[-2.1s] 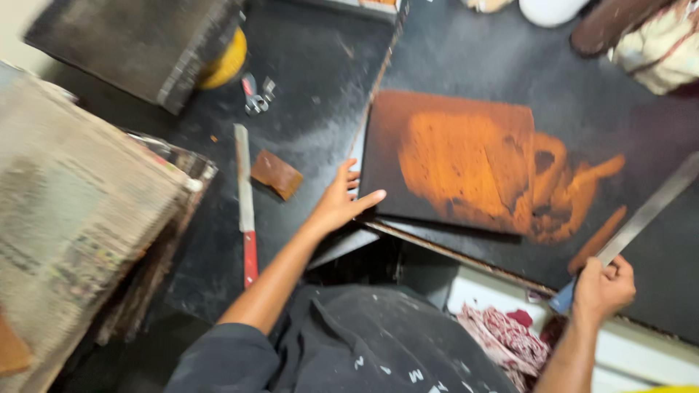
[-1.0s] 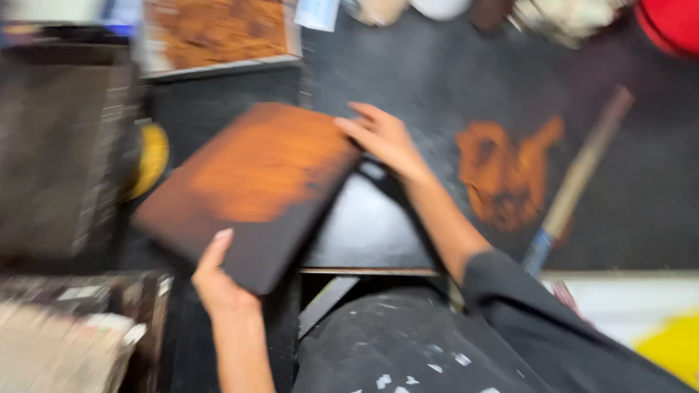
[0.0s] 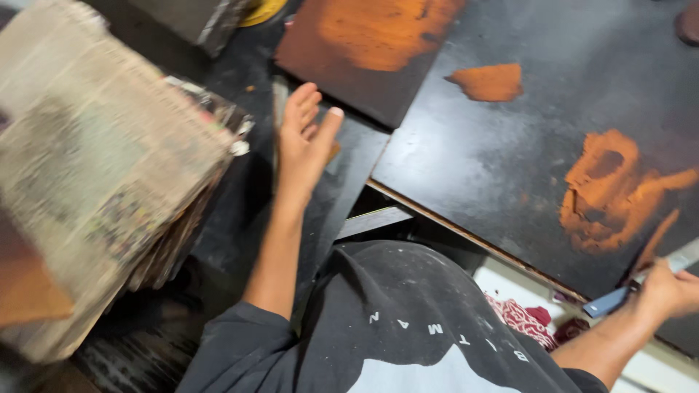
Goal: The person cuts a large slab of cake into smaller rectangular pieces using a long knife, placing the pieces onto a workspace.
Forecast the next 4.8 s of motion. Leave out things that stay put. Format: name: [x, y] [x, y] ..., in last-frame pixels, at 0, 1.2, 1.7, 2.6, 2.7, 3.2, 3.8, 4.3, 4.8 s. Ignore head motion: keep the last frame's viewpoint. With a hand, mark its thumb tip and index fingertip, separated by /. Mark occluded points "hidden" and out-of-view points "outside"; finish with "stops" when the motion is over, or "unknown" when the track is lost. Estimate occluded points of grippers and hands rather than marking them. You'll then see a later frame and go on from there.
long knife with blue handle: [672, 264] hidden [560, 153] [560, 153] [560, 153] [560, 153] [568, 178] [549, 197] [565, 187]
rectangular yellow sponge cake with dark crust: hidden outside outside outside outside outside [538, 123] [530, 164] [503, 151]
left hand: [336, 112]/[310, 85] outside outside outside outside outside [546, 111]/[547, 71] [484, 164]/[554, 162] [478, 172]/[467, 130]
right hand: [658, 267]/[674, 260] [258, 203]/[220, 139] [376, 203]/[382, 154] [440, 189]/[457, 156] [453, 181]/[473, 149] [517, 176]/[542, 125] [547, 187]/[533, 181] [511, 234]/[531, 220] [539, 242]/[544, 235]

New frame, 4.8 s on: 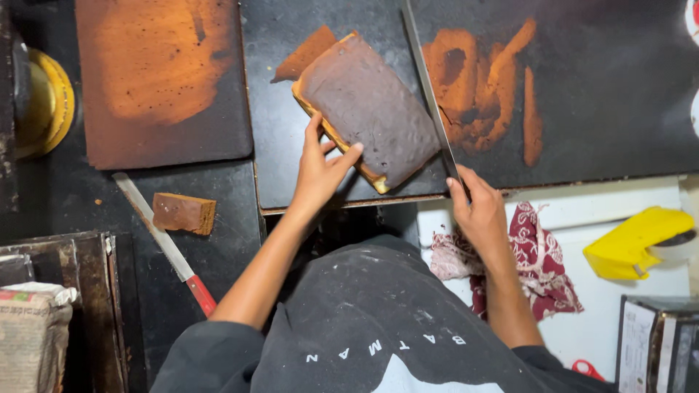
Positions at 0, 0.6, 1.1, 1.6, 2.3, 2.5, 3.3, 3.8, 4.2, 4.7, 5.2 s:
long knife with blue handle: [435, 115] [433, 139] [458, 147] [423, 158] [413, 149] [420, 145] [387, 128] [392, 129] [396, 147] [389, 138] [398, 162]
rectangular yellow sponge cake with dark crust: [366, 111] [376, 130] [382, 132] [363, 129] [327, 147] [327, 147] [344, 127] stops
left hand: [358, 149]/[322, 114] [398, 147]/[379, 103] [380, 147]/[356, 101] [345, 125]/[319, 120] [271, 138]/[256, 154] [256, 132]/[240, 156] [372, 108]/[351, 72] [374, 107]/[360, 75] [372, 105]/[358, 73] [371, 107]/[358, 75] [366, 105]/[353, 74]
right hand: [454, 178]/[455, 166] [445, 205]/[446, 188] [460, 214]/[463, 195] [438, 206]/[438, 185] [442, 175]/[441, 163] [468, 154]/[470, 151] [409, 185]/[407, 173] [415, 199]/[415, 175] [422, 211]/[421, 188] [411, 201]/[411, 180] [420, 222]/[419, 197]

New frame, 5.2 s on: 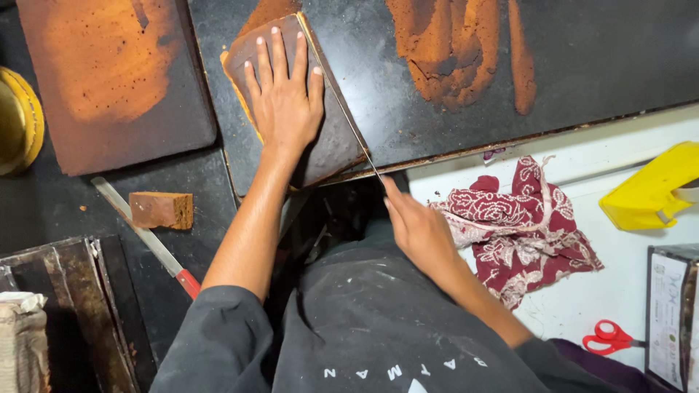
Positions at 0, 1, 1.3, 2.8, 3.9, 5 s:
long knife with blue handle: [355, 136] [340, 125] [388, 105] [348, 128] [286, 82] [424, 96]
rectangular yellow sponge cake with dark crust: [295, 100] [295, 100] [295, 100] [295, 100] [185, 165] [227, 167]
long yellow strip of cake: hidden [336, 86] [385, 62] [378, 56] [378, 56] [436, 50]
left hand: [317, 70]/[298, 33] [313, 71]/[294, 33] [309, 56]/[286, 18] [306, 48]/[288, 15] [146, 179]/[181, 147] [154, 171]/[187, 132]
right hand: [387, 203]/[384, 175] [377, 202]/[375, 176] [399, 169]/[401, 147] [382, 191]/[376, 164] [311, 129]/[320, 129] [422, 114]/[430, 104]

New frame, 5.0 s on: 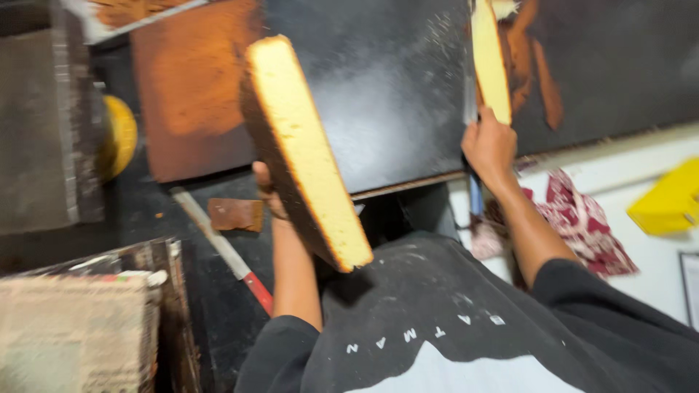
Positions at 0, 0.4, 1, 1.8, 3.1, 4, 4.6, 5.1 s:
long knife with blue handle: [471, 104] [383, 116] [459, 110] [559, 64] [530, 121] [502, 86] [571, 94] [470, 135]
rectangular yellow sponge cake with dark crust: [306, 155] [278, 134] [310, 132] [404, 94] [369, 80] [391, 95] [391, 95] [366, 100]
long yellow strip of cake: [491, 60] [560, 58] stops
heap of orange-brown crust shavings: [518, 60] [538, 56] stops
left hand: [243, 156]/[272, 123] [238, 160]/[271, 122] [258, 150]/[287, 120] [373, 82]/[344, 37] [384, 129]/[348, 84] [450, 170]/[426, 180] [466, 202]/[450, 197] [384, 71]/[354, 63]
right hand: [469, 119]/[475, 112] [391, 148]/[388, 129] [465, 132]/[465, 114] [522, 97]/[527, 73] [522, 164]/[528, 140] [467, 121]/[462, 115] [559, 132]/[522, 130] [476, 154]/[478, 132]

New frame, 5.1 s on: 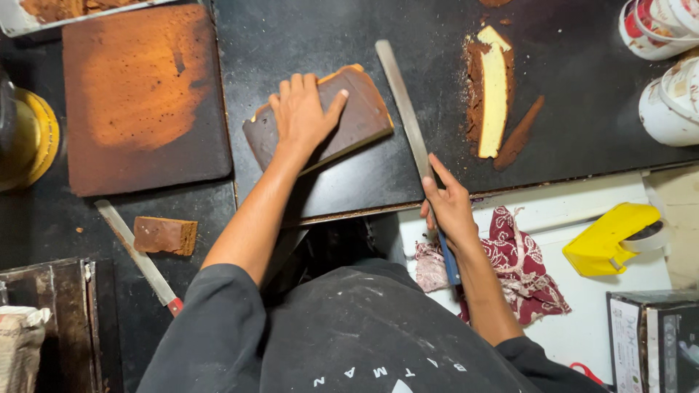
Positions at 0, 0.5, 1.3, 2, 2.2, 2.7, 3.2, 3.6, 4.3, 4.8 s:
long knife with blue handle: [421, 162] [412, 148] [396, 178] [396, 165] [370, 135] [369, 165] [357, 188] [352, 196] [329, 188] [371, 156]
thin sheet of dark cake crust: hidden hidden hidden hidden hidden hidden hidden hidden [326, 122] [409, 103]
left hand: [341, 94]/[312, 83] [369, 123]/[346, 85] [360, 125]/[339, 88] [340, 124]/[318, 90] [339, 123]/[319, 89] [333, 128]/[310, 94] [285, 146]/[245, 130] [284, 149]/[243, 132] [281, 153]/[242, 133] [294, 177]/[240, 147]
right hand: [425, 181]/[428, 159] [416, 178]/[424, 154] [399, 203]/[407, 176] [403, 199]/[410, 170] [389, 187]/[398, 160] [381, 201]/[387, 172] [368, 221]/[371, 192] [364, 226]/[367, 195] [343, 223]/[346, 191] [380, 193]/[391, 164]

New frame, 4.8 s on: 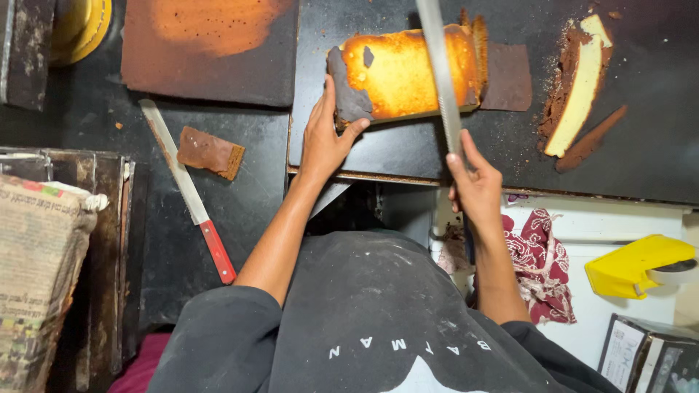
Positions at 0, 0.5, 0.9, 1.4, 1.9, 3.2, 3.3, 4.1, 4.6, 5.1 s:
long knife with blue handle: [450, 120] [408, 119] [416, 95] [426, 49] [414, 80] [345, 90] [335, 79] [310, 105] [353, 99] [323, 100]
thin sheet of dark cake crust: [505, 76] [527, 80] stops
left hand: [367, 121]/[322, 73] [368, 123]/[343, 76] [365, 117]/[332, 68] [262, 140]/[227, 102] [199, 260]/[177, 220] [236, 208]/[142, 185] [219, 223]/[132, 209] [208, 248]/[194, 241] [134, 337]/[121, 250] [153, 371]/[191, 243]
right hand: [452, 159]/[465, 134] [419, 163]/[431, 138] [419, 139]/[431, 113] [418, 94]/[440, 62] [417, 106]/[431, 72] [373, 142]/[378, 110] [372, 133]/[375, 100] [340, 131]/[330, 104] [375, 132]/[368, 102] [361, 141]/[351, 109]

